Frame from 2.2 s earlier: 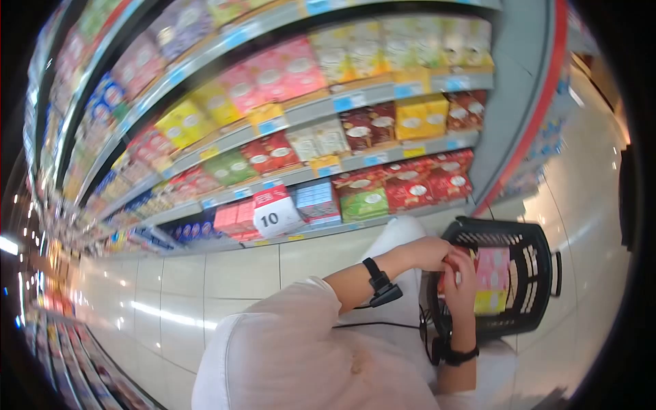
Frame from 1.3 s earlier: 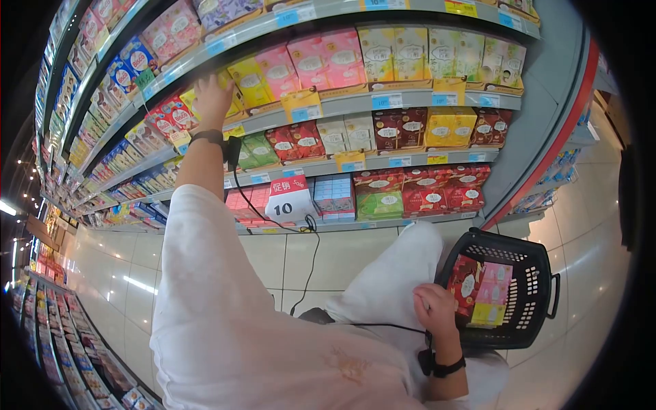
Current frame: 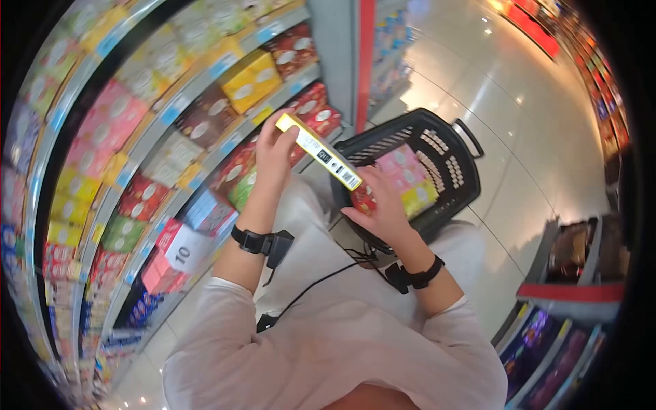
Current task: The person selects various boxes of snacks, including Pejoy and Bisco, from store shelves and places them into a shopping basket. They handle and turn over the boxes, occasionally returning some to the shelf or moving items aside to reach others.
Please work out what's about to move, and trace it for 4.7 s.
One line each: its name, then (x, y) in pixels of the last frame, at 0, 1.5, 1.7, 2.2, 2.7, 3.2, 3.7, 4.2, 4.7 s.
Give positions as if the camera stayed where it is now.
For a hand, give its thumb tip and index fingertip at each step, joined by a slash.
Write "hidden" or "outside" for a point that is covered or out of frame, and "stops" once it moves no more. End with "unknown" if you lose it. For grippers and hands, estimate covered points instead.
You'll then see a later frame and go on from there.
yellow Pejoy box: (319, 152) (373, 181) (382, 175) (386, 179) (393, 184) (404, 158) (427, 160) (424, 167) (426, 167)
left hand: (296, 132)/(293, 113) (353, 148)/(366, 158) (351, 151)/(359, 155) (362, 158)/(365, 151) (375, 165)/(377, 167) (375, 166)/(373, 153) (382, 173)/(383, 171) (388, 173)/(388, 171) (380, 174)/(379, 172)
right hand: (349, 206)/(359, 171) (388, 204)/(398, 181) (409, 191)/(414, 173) (413, 188)/(415, 179) (419, 185)/(407, 191) (416, 176)/(423, 175) (426, 165)/(437, 173) (425, 174)/(431, 178) (412, 156)/(416, 157)

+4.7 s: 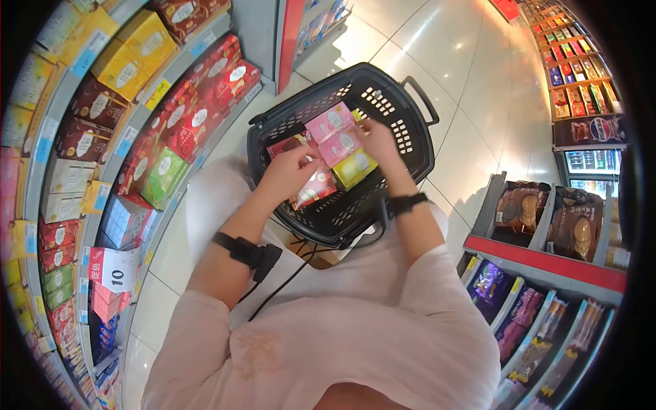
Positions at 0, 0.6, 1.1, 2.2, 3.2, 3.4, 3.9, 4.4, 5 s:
yellow Pejoy box: hidden hidden hidden hidden (124, 232) (236, 165) (286, 146) (280, 148) (259, 160)
left hand: (317, 164)/(315, 158) (247, 221)/(247, 211) (30, 300)/(28, 299) unknown
right hand: (355, 128)/(359, 126) (280, 239)/(273, 226) (261, 276)/(256, 272) (251, 284)/(249, 279) (259, 257)/(248, 239) (317, 176)/(284, 176) (341, 166)/(332, 153) (336, 177)/(338, 157) (303, 223)/(324, 184)

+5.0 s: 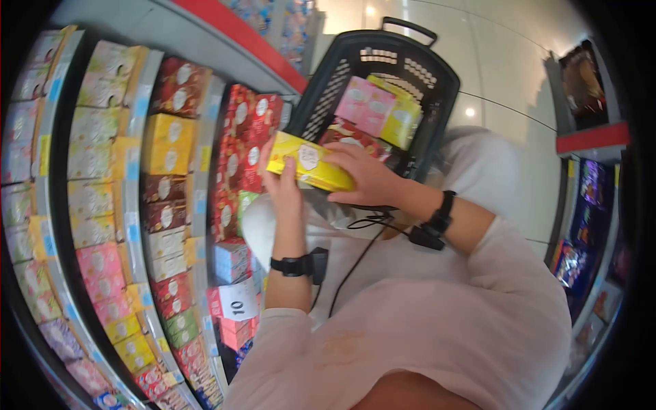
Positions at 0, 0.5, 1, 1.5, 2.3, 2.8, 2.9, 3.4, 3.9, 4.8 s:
yellow Pejoy box: (311, 163) (344, 129) (360, 95) (343, 99) (328, 179) stops
black shopping basket: (375, 117) (375, 117) (375, 117) (375, 117) (372, 119) (368, 129) (367, 132) (352, 153) (353, 200) (342, 210)
small wooden stool: hidden (395, 227) (395, 227) (395, 227) (386, 244) (381, 253) (372, 261) hidden hidden hidden
left hand: (289, 158)/(272, 141) (325, 160)/(299, 136) (331, 171)/(315, 147) (336, 186)/(335, 178) (345, 203)/(344, 195) (344, 197)/(344, 194) (341, 195)/(343, 192) (333, 220)/(335, 219) (350, 285)/(345, 273) (343, 291)/(339, 281)
right hand: (333, 197)/(328, 156) (342, 158)/(347, 117) (349, 108)/(374, 91) (343, 100)/(359, 93) (402, 230)/(408, 226) (373, 277)/(377, 280) (363, 289)/(367, 292) unknown

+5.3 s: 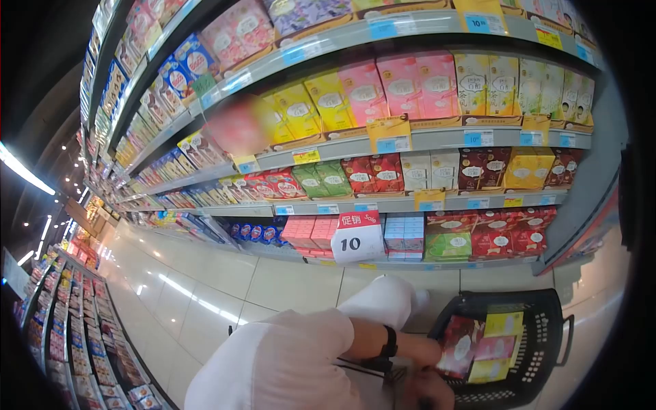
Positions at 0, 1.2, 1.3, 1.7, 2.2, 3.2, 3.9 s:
black shopping basket: (497, 351) (483, 355) stops
red Bisco box: (248, 127) (248, 127) (248, 127) (248, 126) (245, 126) (405, 320) (473, 324)
left hand: (418, 367)/(423, 365) (236, 122)/(231, 104) (234, 120)/(230, 102) (234, 119)/(234, 103) (235, 127)/(233, 110) (400, 313)/(424, 295) (449, 334)/(459, 315)
right hand: (409, 379)/(410, 378) (339, 369)/(341, 367) (343, 369)/(344, 366) (358, 367)/(360, 363) (346, 363)/(348, 362) (390, 364)/(425, 349) (467, 355)/(483, 349)

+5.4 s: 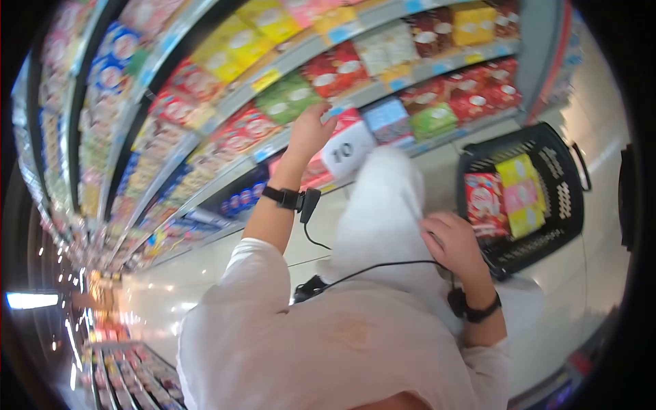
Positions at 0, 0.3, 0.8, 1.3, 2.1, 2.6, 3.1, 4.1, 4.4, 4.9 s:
red Bisco box: (174, 107) (174, 107) (174, 107) (177, 107) (161, 148) (447, 186) (508, 175) (537, 191) (531, 200) (533, 192)
left hand: (334, 119)/(327, 108) (218, 95)/(206, 89) (163, 99)/(151, 86) (164, 106)/(157, 94) (146, 153)/(137, 137) (452, 176)/(473, 134) (495, 141)/(493, 135) (485, 187)/(485, 178) (486, 187)/(486, 176) (478, 184)/(479, 172)
right hand: (424, 236)/(424, 225) (398, 262)/(393, 252) (406, 250)/(406, 242) (409, 244)/(408, 236) (412, 242)/(409, 237) (457, 220)/(487, 197) (515, 193)/(524, 182) (531, 197)/(538, 208) (524, 206)/(533, 214) (530, 201)/(534, 207)

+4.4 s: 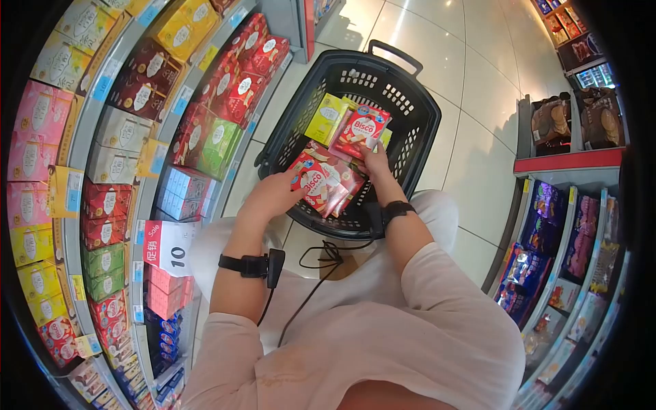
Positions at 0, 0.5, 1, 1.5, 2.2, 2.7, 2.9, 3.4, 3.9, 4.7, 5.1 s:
yellow Pejoy box: (45, 306) (45, 306) (45, 306) (45, 306) (45, 306) (45, 306) (48, 304) (46, 334) (219, 259) (347, 129) (377, 147)
left hand: (305, 192)/(298, 176) (296, 195)/(288, 177) (296, 196)/(287, 179) (294, 197)/(287, 183) (106, 266)/(91, 253) unknown
right hand: (360, 145)/(374, 140) (361, 136)/(371, 133) (356, 152)/(364, 142) (320, 174)/(318, 163) (272, 297)/(264, 291) (270, 310)/(262, 306) (269, 312)/(260, 308) (266, 310)/(259, 306) (276, 295)/(269, 249) (349, 155)/(352, 144) (376, 160)/(384, 156)

